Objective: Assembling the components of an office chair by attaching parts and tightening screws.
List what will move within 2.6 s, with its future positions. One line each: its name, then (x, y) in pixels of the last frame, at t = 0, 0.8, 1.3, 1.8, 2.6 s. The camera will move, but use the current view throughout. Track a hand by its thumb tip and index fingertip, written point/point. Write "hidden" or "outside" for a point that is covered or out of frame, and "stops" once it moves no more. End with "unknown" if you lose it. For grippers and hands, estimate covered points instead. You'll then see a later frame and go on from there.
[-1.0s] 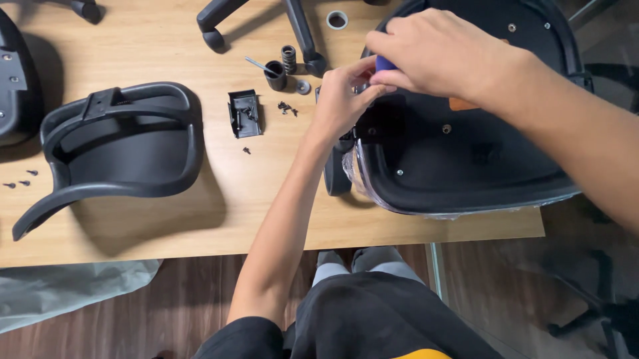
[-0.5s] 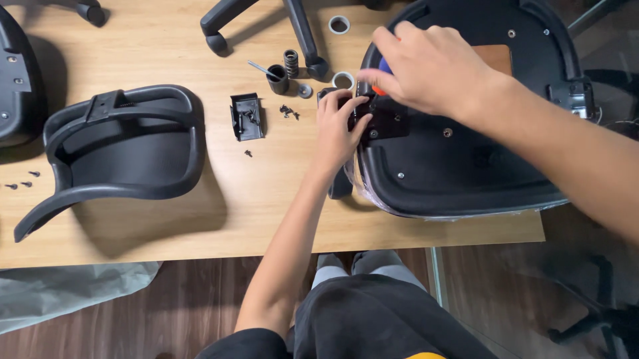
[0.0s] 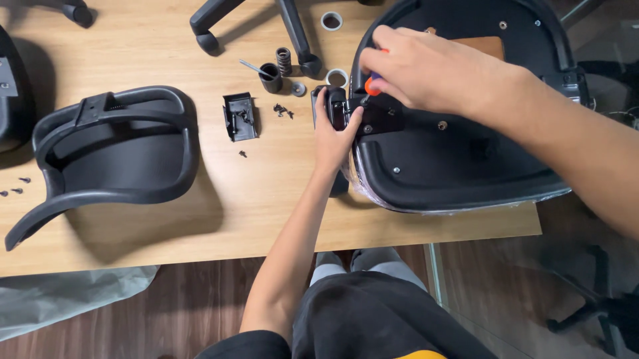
right hand: (375, 88)/(379, 71) (373, 92)/(371, 74) (366, 86)/(386, 65) (384, 93)/(380, 76) (373, 84)/(390, 57)

